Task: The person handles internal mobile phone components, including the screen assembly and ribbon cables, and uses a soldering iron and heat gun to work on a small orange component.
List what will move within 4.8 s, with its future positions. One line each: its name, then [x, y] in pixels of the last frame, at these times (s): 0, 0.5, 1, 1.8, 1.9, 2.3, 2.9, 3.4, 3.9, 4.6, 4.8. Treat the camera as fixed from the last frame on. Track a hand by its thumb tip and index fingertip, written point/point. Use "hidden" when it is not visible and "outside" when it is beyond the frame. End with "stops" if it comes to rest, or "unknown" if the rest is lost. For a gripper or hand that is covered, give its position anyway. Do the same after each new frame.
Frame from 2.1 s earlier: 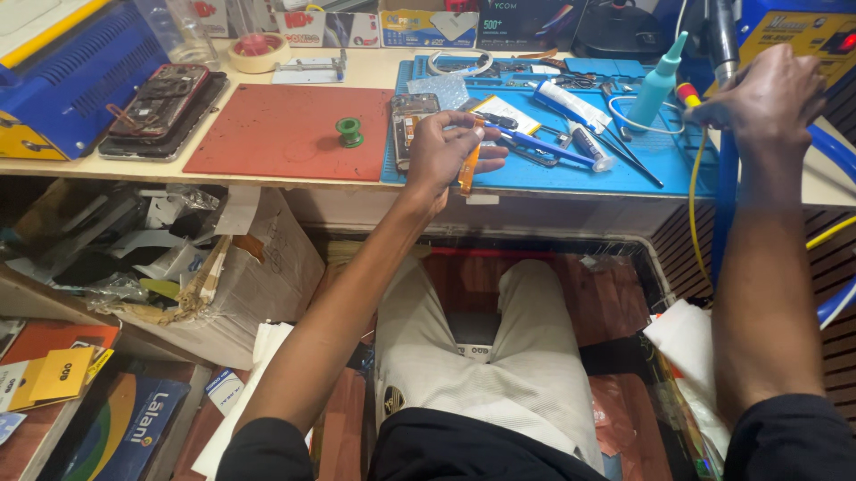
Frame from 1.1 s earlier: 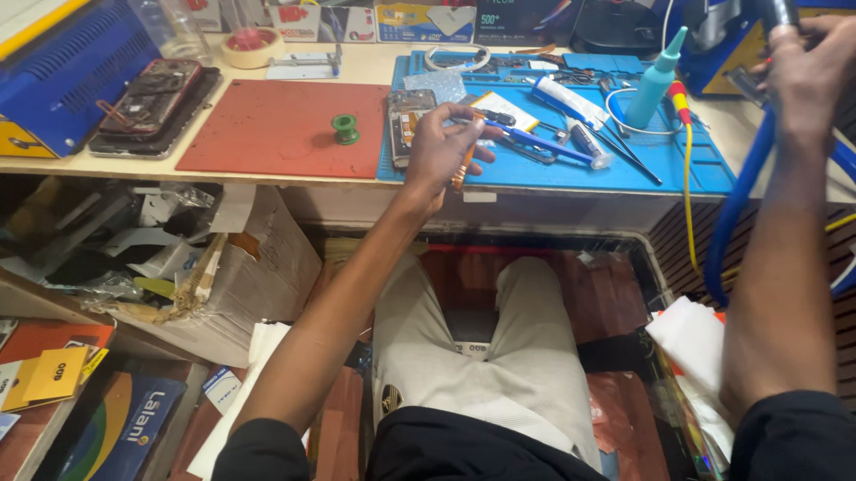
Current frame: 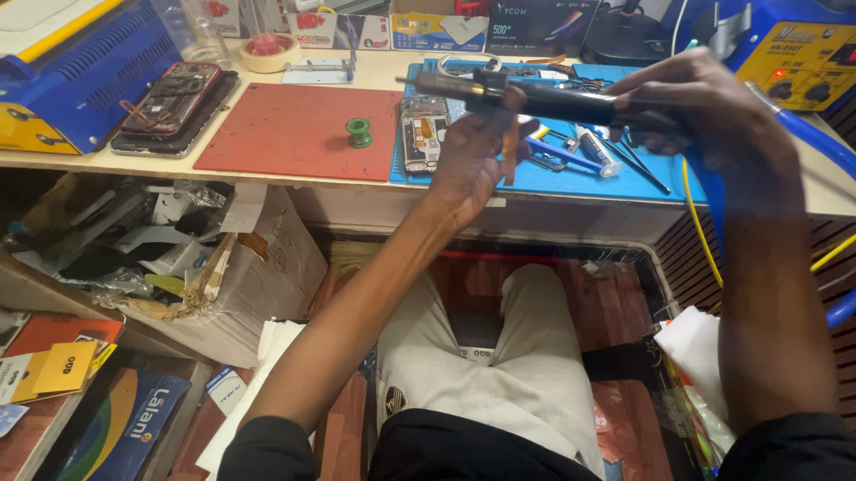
black heat gun with blue hose: [548, 102] [512, 112] [509, 85] [679, 38] [662, 49] [635, 69] [633, 71] [631, 78] [627, 83] [673, 68] [694, 60]
orange ribbon cable: [510, 150] [487, 144] [492, 130] [494, 174] [487, 169] [482, 175] [487, 176] [488, 175] [490, 175] [492, 162] [491, 97]
left hand: [510, 98]/[509, 135] [489, 92]/[508, 100] [500, 76]/[512, 74] [523, 142]/[531, 132] [506, 148]/[510, 121] [504, 152]/[512, 148] [513, 152]/[512, 160] [515, 152]/[511, 160] [518, 152]/[511, 161] [510, 129]/[521, 131] [487, 99]/[497, 97]
right hand: [636, 102]/[610, 95] [505, 247]/[543, 237] [538, 113]/[501, 129] [700, 55]/[745, 23] [727, 42]/[748, 12] [675, 35]/outside [675, 35]/[673, 21] [666, 38]/[664, 26] [667, 37]/[663, 29] [723, 47]/[772, 14] [763, 43]/[810, 9]

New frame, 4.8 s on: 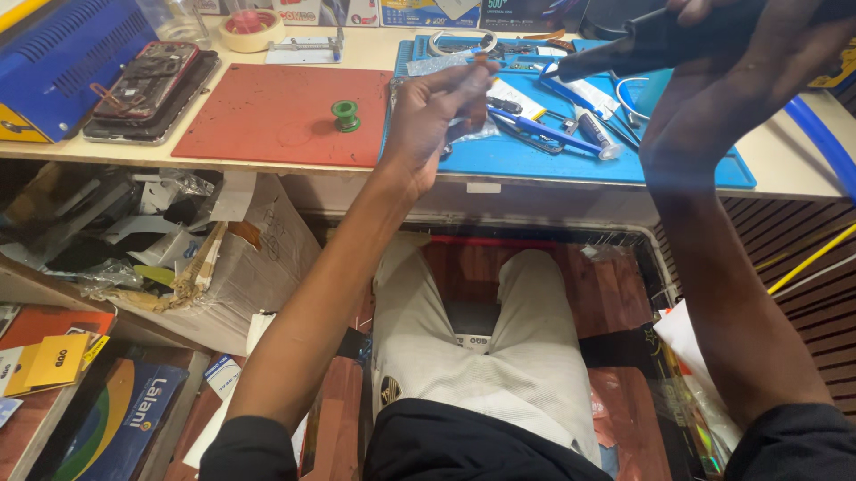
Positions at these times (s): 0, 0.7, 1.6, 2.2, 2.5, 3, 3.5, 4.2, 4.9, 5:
black heat gun with blue hose: [695, 32] [618, 78] [619, 78] [803, 7] [791, 3] [707, 8] [647, 11] [495, 37] outside outside
orange ribbon cable: [481, 77] [455, 112] [456, 113] [468, 106] hidden hidden hidden hidden hidden hidden
left hand: [477, 80]/[488, 77] [450, 82]/[446, 86] [448, 83]/[444, 85] [474, 91]/[466, 80] [491, 118]/[481, 99] [515, 143]/[485, 102] [528, 150]/[483, 108] [513, 47]/[517, 49] [606, 28]/[597, 21] [594, 58]/[586, 56]
right hand: [770, 11]/outside [646, 59]/[642, 39] [653, 60]/[652, 34] [823, 2]/outside outside outside [676, 13]/outside [507, 115]/[494, 111] [683, 41]/outside [749, 7]/outside

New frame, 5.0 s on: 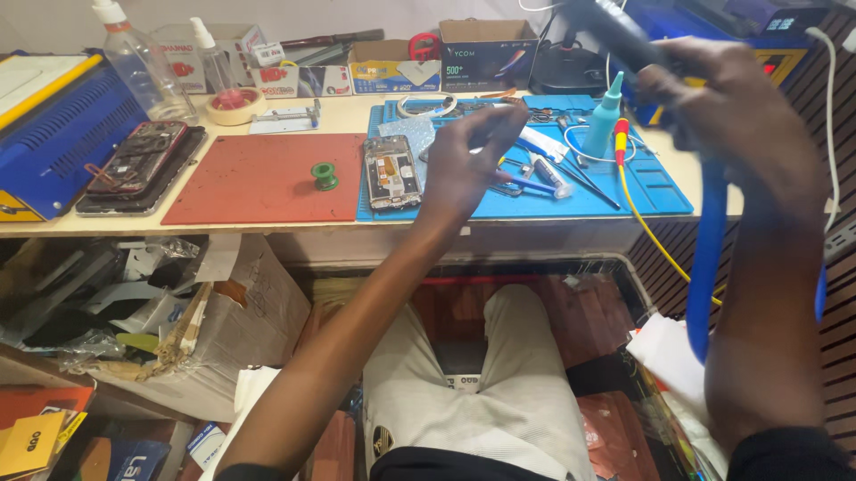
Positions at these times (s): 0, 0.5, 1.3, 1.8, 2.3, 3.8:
black heat gun with blue hose: [626, 40] [652, 40] [679, 37] [646, 56] [648, 63] [647, 78]
left hand: [524, 117]/[522, 113] [481, 142]/[480, 143] [476, 145]/[477, 148] [474, 147]/[475, 145] [454, 132]/[458, 129] [414, 202]/[410, 178]
right hand: [639, 72]/[642, 56] [654, 74]/[679, 50] [705, 65]/[715, 44] [633, 99]/[667, 69] [633, 113]/[684, 92] [520, 181]/[517, 163]

